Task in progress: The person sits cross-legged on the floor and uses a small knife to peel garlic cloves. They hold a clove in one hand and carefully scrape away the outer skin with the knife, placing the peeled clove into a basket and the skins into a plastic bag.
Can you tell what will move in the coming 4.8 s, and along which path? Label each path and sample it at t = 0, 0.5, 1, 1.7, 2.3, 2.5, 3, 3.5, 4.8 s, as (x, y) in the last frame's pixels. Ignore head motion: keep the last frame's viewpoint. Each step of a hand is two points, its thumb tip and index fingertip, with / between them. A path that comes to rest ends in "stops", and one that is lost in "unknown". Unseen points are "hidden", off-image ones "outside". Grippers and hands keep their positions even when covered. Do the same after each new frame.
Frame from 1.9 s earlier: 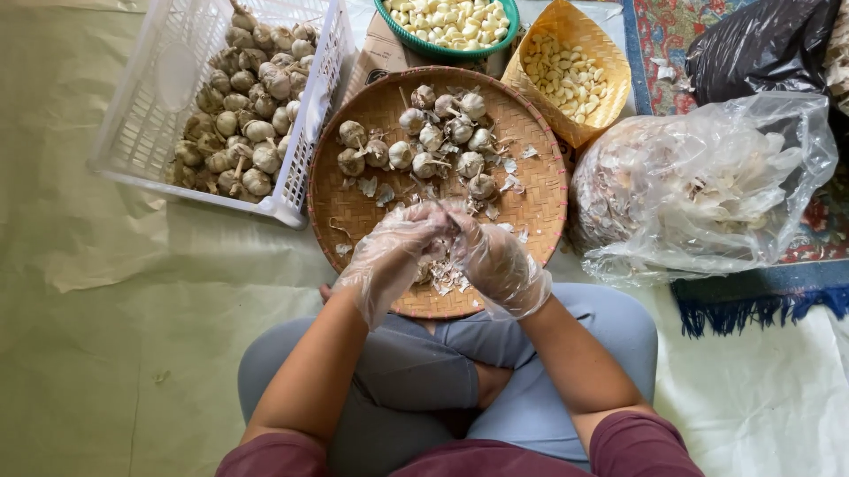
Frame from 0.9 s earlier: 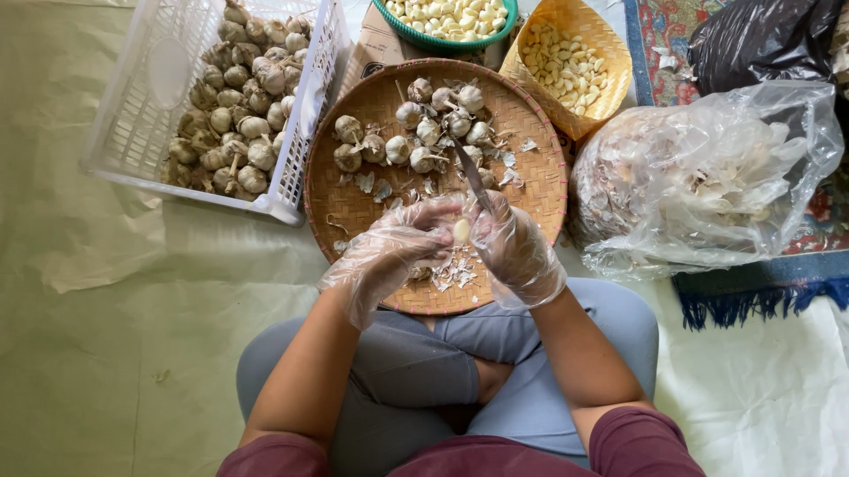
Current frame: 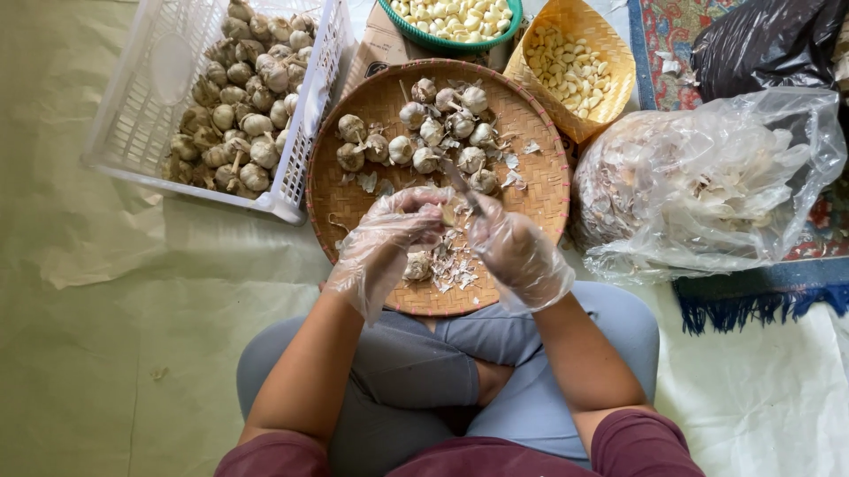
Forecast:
small black-handled knife: (471, 200) (447, 213) (450, 217) (448, 215) (462, 211) (454, 212) (451, 213) (460, 207) (453, 213)
left hand: (434, 213)/(441, 203) (437, 223)/(442, 201) (441, 208)/(439, 210) (437, 226)/(443, 211) (445, 221)/(436, 209) (439, 226)/(442, 218) (446, 210)/(437, 204) (441, 221)/(439, 217) (449, 222)/(443, 215)
right hand: (491, 224)/(488, 211) (466, 236)/(462, 212) (460, 243)/(506, 247) (463, 230)/(459, 213) (490, 230)/(494, 227) (477, 238)/(481, 227) (477, 248)/(474, 224) (477, 234)/(476, 212) (462, 226)/(482, 233)

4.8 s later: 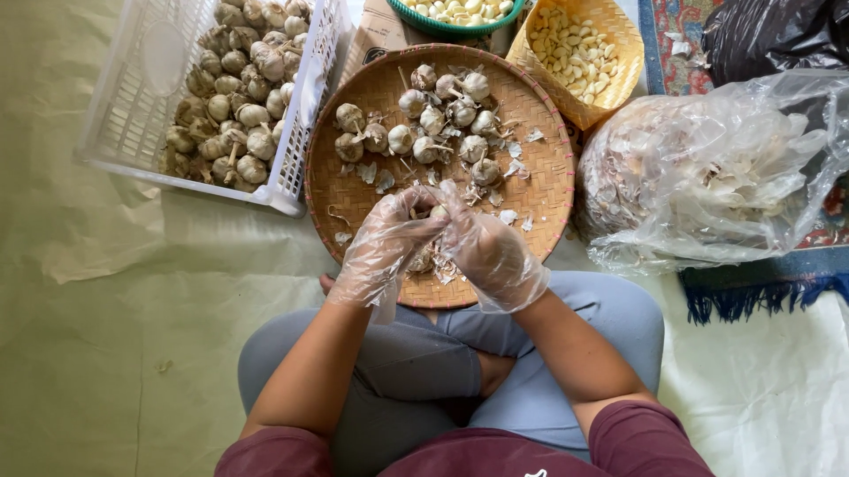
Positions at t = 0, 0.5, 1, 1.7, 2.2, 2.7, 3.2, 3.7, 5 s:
small black-handled knife: (454, 205) (449, 207) (471, 196) (454, 210) (488, 187) (494, 188) (515, 173) (480, 196) (457, 209)
left hand: (450, 215)/(444, 207) (454, 215)/(446, 213) (458, 225)/(457, 219) (452, 226)/(443, 203) (443, 217)/(451, 208) (449, 218)/(454, 204) (444, 216)/(452, 204) (445, 212)/(439, 196) (455, 217)/(454, 211)
right hand: (463, 219)/(484, 227) (458, 214)/(484, 234) (465, 220)/(467, 224) (462, 230)/(486, 227) (478, 211)/(479, 202) (495, 212)/(490, 201) (511, 202)/(496, 186) (492, 216)/(483, 198) (478, 226)/(483, 202)

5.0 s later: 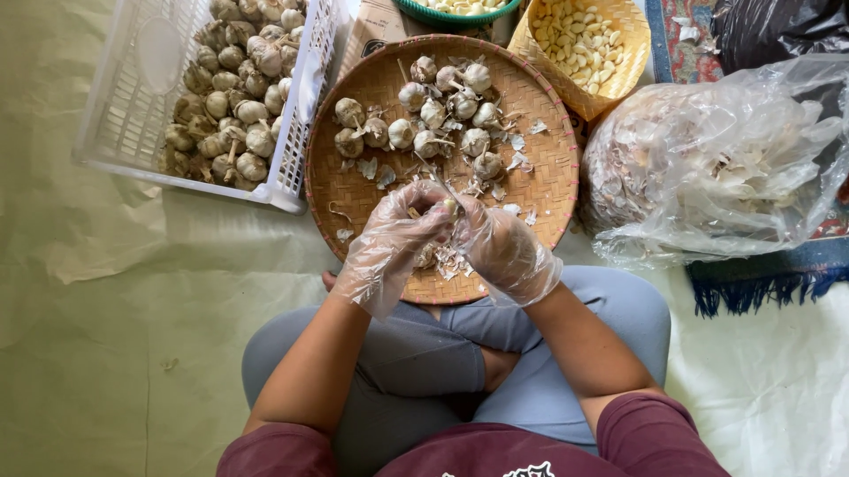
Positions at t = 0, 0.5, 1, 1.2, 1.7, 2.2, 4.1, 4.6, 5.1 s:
left hand: (455, 213)/(454, 206) (443, 202)/(446, 192) (445, 197)/(443, 191) (453, 217)/(446, 194) (449, 209)/(448, 201) (456, 208)/(449, 186) (453, 209)/(457, 196) stops
right hand: (479, 221)/(484, 197) (489, 219)/(488, 195) (481, 221)/(472, 199) (483, 219)/(474, 199) (461, 214)/(488, 203) (472, 212)/(454, 196) (475, 225)/(471, 224) (474, 227)/(477, 207) (478, 212)/(474, 212)

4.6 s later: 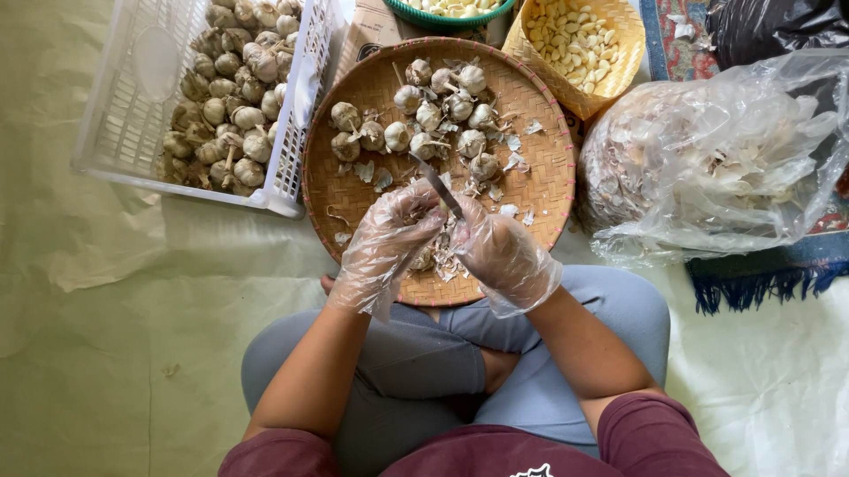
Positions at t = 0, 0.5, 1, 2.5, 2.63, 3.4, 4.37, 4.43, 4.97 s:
small black-handled knife: (448, 200) (452, 200) (469, 206) (539, 164) (503, 178) (445, 215) (388, 249) (386, 246) (498, 255)
partly peeled garlic bulb: (421, 256) (421, 256) (421, 256) (422, 209) (399, 210) (424, 208) (356, 243) (357, 240) (466, 249)
left hand: (447, 208)/(447, 194) (450, 205)/(453, 192) (450, 210)/(451, 191) (418, 182)/(441, 187) (390, 175)/(428, 174) (431, 191)/(444, 187) (367, 231)/(373, 214) (356, 236)/(364, 219) (475, 261)/(473, 234)
right hand: (471, 229)/(474, 209) (475, 213)/(471, 213) (469, 217)/(467, 205) (534, 155)/(533, 150) (497, 173)/(490, 161) (431, 221)/(430, 190) (360, 258)/(368, 250) (353, 247)/(371, 250) (482, 208)/(483, 236)

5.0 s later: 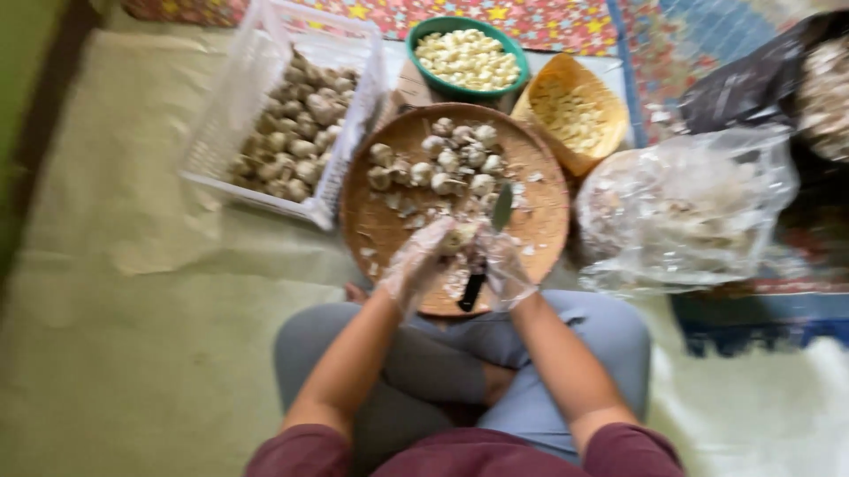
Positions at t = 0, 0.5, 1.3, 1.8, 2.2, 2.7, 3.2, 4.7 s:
small black-handled knife: (487, 246) (493, 195) (426, 221) (423, 222) (444, 218) (448, 204) hidden (433, 211)
partly peeled garlic bulb: (458, 237) (425, 215) (399, 199) (406, 202) (421, 208) (416, 206) (429, 212) (392, 181)
left hand: (466, 250)/(464, 228) (414, 201)/(432, 191) (390, 186)/(393, 182) (398, 183)/(409, 183) (408, 199)/(410, 199) (414, 182)/(424, 184) (440, 208)/(442, 213) (394, 188)/(384, 160)
right hand: (472, 205)/(473, 230) (478, 185)/(486, 182) (448, 237)/(443, 247) (433, 250)/(432, 247) (462, 222)/(428, 208) (452, 217)/(441, 195) (452, 229)/(437, 213) (483, 234)/(455, 213)

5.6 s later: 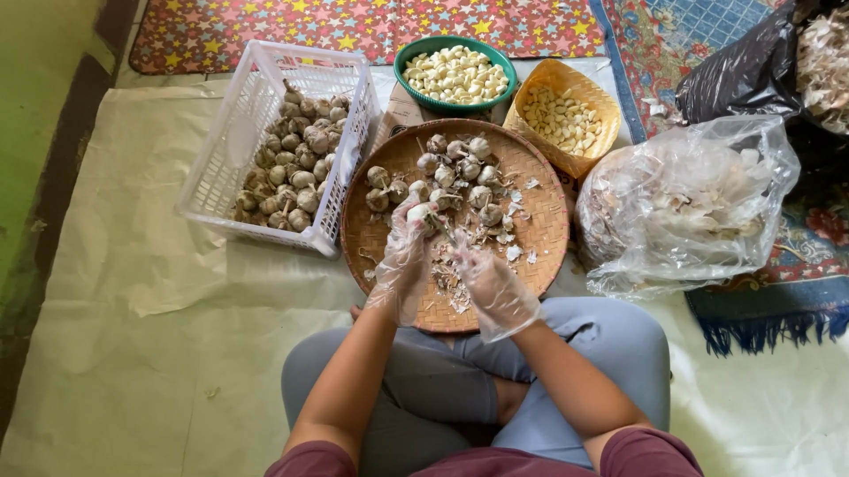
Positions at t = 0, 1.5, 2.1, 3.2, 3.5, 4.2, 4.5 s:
right hand: (493, 263)/(489, 261) (465, 261)/(477, 220) (465, 266)/(478, 227) (451, 271)/(478, 227) (492, 260)/(470, 238) (454, 263)/(460, 235) (453, 263)/(466, 230)

